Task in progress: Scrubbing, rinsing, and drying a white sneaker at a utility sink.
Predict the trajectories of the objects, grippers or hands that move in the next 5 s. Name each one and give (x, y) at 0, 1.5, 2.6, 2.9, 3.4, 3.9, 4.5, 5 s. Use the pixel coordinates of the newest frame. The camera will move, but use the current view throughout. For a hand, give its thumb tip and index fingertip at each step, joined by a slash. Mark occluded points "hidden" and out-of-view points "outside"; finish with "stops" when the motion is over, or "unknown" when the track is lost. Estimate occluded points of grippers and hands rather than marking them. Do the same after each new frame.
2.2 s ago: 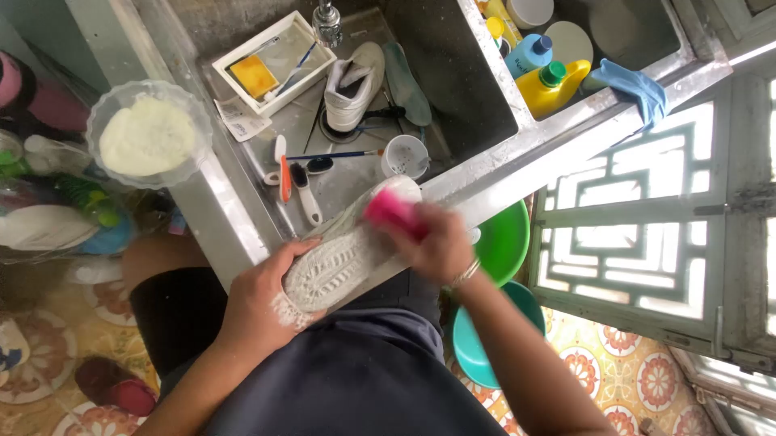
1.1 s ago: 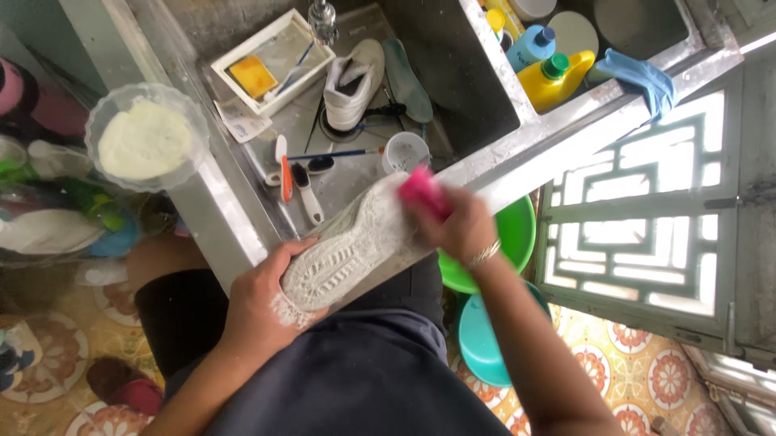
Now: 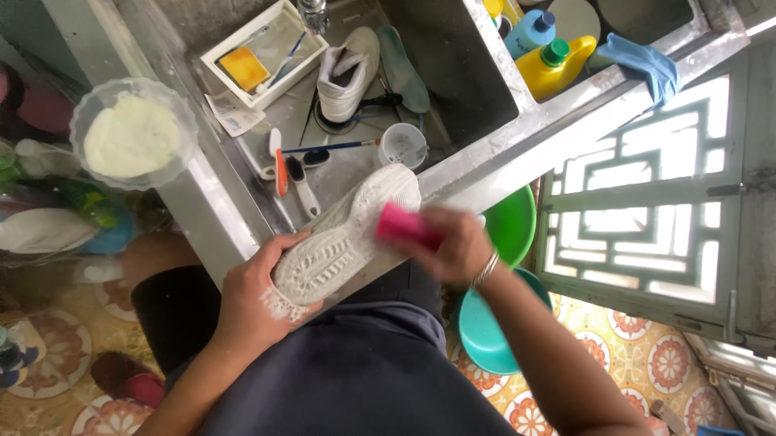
white sneaker: (347, 236) (347, 234) (263, 248) (292, 234) (292, 239) (304, 242) (299, 232) (312, 231)
pink scrub brush: (406, 228) (463, 196) (387, 161) (365, 183) (331, 210) (354, 184) (343, 196) (379, 179)
left hand: (322, 296)/(303, 239) (326, 297)/(303, 237) (239, 193)/(273, 167) (240, 148)/(302, 151) (248, 158)/(297, 156) (278, 166)/(308, 169) (264, 154)/(296, 158) (275, 160)/(301, 159)
right hand: (402, 247)/(410, 232) (445, 198)/(460, 191) (382, 169)/(386, 131) (337, 198)/(355, 179) (314, 234)/(342, 195) (330, 206)/(357, 198) (322, 213)/(343, 209) (354, 187)/(366, 194)

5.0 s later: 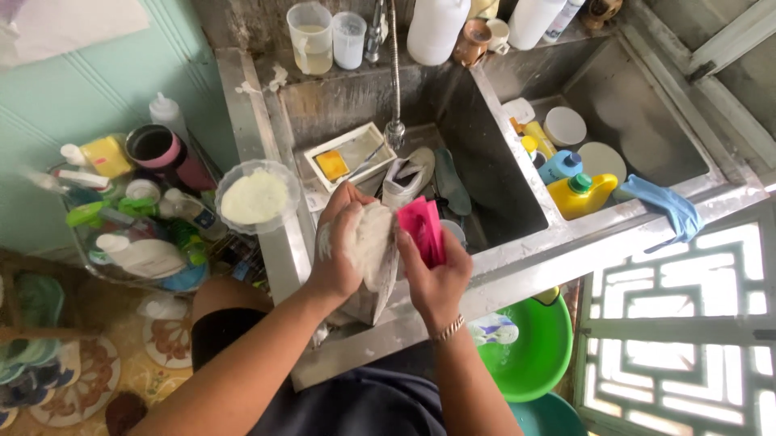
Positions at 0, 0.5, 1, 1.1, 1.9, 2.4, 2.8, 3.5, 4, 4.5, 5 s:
white sneaker: (369, 260) (365, 255) (364, 251) (363, 246) (365, 249) (370, 252) (371, 253) (325, 286) (320, 276) (338, 270) (348, 270)
pink scrub brush: (422, 234) (398, 254) (392, 259) (389, 255) (394, 263) (416, 250) (411, 245) (451, 238) (455, 227) (449, 242) (445, 253)
left hand: (356, 205)/(371, 209) (346, 205)/(365, 212) (345, 206)/(362, 209) (373, 239)/(361, 208) (343, 199)/(362, 204) (345, 201)/(364, 205) (347, 201)/(364, 209) (315, 308)/(306, 262) (292, 326)/(290, 279) (309, 322)/(326, 296) (315, 326)/(303, 312)
right hand: (403, 236)/(411, 244) (382, 267)/(400, 253) (373, 267)/(392, 257) (372, 269)/(393, 253) (380, 276)/(400, 268) (399, 256)/(420, 260) (392, 254)/(417, 252) (439, 238)/(451, 231) (449, 230)/(466, 226) (450, 252)/(452, 219) (434, 255)/(440, 239)

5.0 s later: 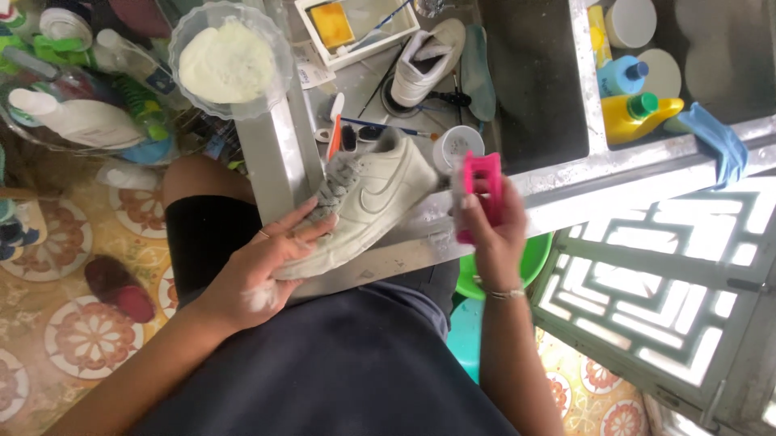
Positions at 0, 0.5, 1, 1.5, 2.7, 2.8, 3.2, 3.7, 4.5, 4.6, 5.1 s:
white sneaker: (361, 206) (366, 205) (366, 210) (372, 201) (373, 206) (376, 203) (371, 206) (375, 207) (371, 207) (377, 201) (370, 206)
pink scrub brush: (480, 196) (419, 219) (429, 220) (411, 232) (450, 202) (404, 239) (455, 197) (408, 240) (436, 210) (373, 253) (441, 217)
left hand: (314, 269)/(303, 257) (333, 275)/(343, 232) (336, 272)/(349, 237) (335, 273)/(350, 239) (337, 273)/(348, 240) (336, 274)/(346, 239) (335, 272)/(344, 238) (333, 278)/(346, 241) (338, 265)/(339, 236) (336, 271)/(340, 235) (344, 269)/(342, 228)
right hand: (468, 197)/(476, 176) (401, 228)/(426, 209) (413, 231)/(442, 226) (400, 245)/(435, 220) (433, 214)/(452, 211) (385, 255)/(409, 229) (435, 208)/(458, 208) (386, 259)/(407, 229) (417, 218)/(438, 213) (354, 267)/(377, 238) (423, 223)/(446, 220)

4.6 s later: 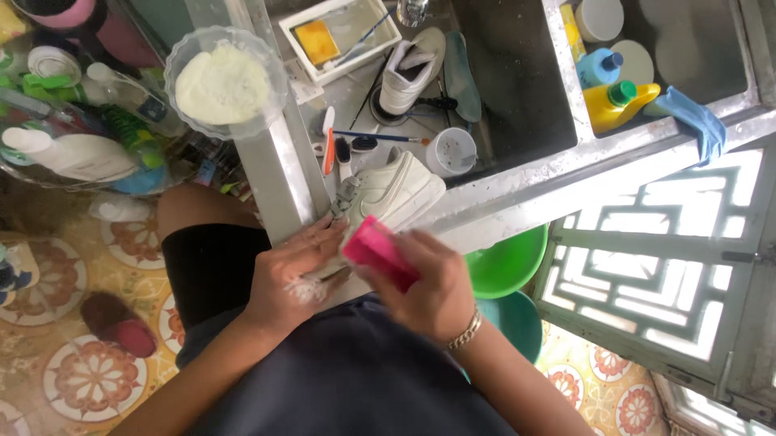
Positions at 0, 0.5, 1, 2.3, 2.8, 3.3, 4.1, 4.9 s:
white sneaker: (378, 206) (372, 210) (374, 215) (360, 211) (359, 211) (352, 207) (331, 238) (330, 230)
pink scrub brush: (380, 254) (440, 216) (430, 223) (388, 271) (410, 245) (388, 265) (411, 212) (396, 216)
left hand: (343, 277)/(346, 241) (351, 273)/(347, 234) (334, 279)/(330, 237) (362, 285)/(355, 234) (364, 271)/(352, 233) (344, 283)/(342, 239) (295, 314)/(290, 288) (293, 311)/(291, 283)
right hand: (363, 269)/(382, 240) (424, 223)/(445, 218) (411, 229)/(434, 218) (382, 287)/(393, 277) (396, 261)/(414, 255) (371, 285)/(386, 272) (398, 230)/(418, 226) (388, 236)/(398, 217)

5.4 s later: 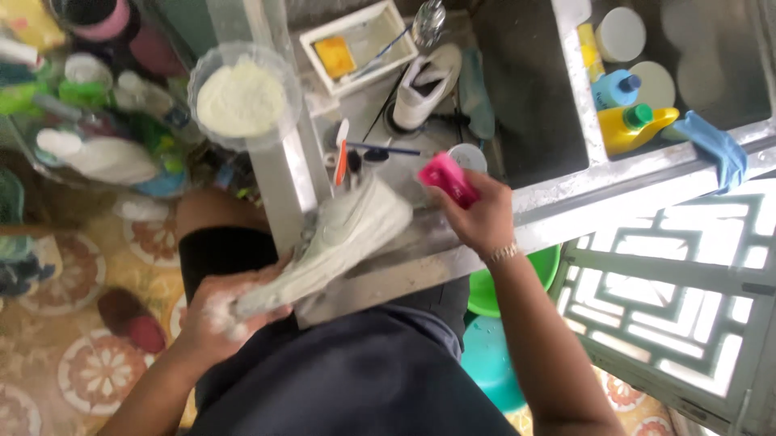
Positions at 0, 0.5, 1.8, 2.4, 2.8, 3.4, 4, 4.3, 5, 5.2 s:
white sneaker: (337, 242) (365, 220) (404, 228) (402, 226) (403, 221) (395, 222) (391, 225) (397, 226) (420, 211) (421, 221)
pink scrub brush: (449, 182) (444, 217) (506, 244) (509, 244) (474, 277) (472, 279) (474, 282) (478, 287) (454, 282) (494, 241)
left hand: (283, 312)/(279, 287) (310, 274)/(343, 209) (448, 270)/(482, 175) (449, 263)/(481, 176) (474, 252)/(484, 175) (468, 261)/(475, 178) (473, 268)/(479, 182) (474, 273)/(487, 189) (462, 264)/(472, 185) (439, 252)/(456, 184)
right hand: (433, 191)/(448, 179) (433, 214)/(440, 197) (491, 246)/(512, 227) (492, 247)/(514, 221) (463, 272)/(486, 236) (465, 274)/(483, 241) (454, 288)/(483, 243) (453, 305)/(486, 246) (455, 289)/(467, 243) (486, 246)/(492, 222)

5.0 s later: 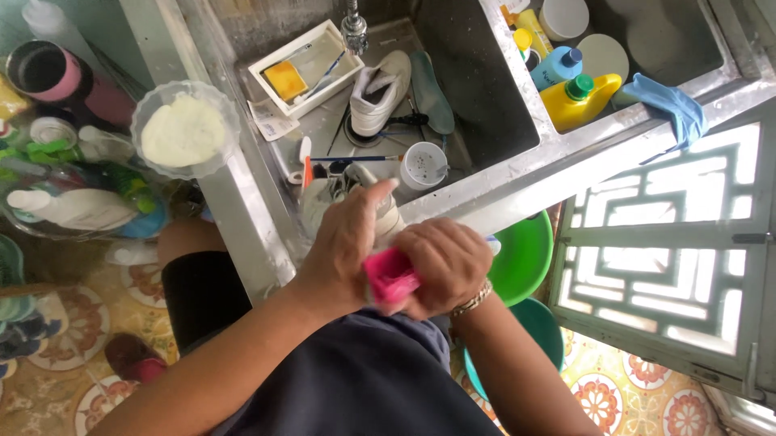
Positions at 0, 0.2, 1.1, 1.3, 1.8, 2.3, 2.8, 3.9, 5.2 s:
white sneaker: (352, 216) (359, 225) (345, 223) (351, 224) (339, 220) (348, 224) (333, 239) (294, 247) (290, 248)
pink scrub brush: (390, 277) (430, 232) (409, 251) (422, 238) (387, 280) (412, 242) (383, 251) (323, 279) (318, 270)
left hand: (406, 259)/(390, 183) (385, 252)/(379, 185) (392, 253)/(371, 184) (376, 249)/(366, 183) (386, 262)/(367, 190) (373, 258)/(366, 195) (347, 268)/(320, 206) (310, 295)/(256, 258) (298, 301)/(246, 255)
right hand: (387, 283)/(403, 239) (420, 239)/(429, 216) (400, 255)/(415, 225) (402, 249)/(426, 214) (374, 282)/(389, 241) (397, 247)/(420, 215) (365, 259)/(388, 225) (318, 278)/(327, 250) (304, 292)/(320, 244)

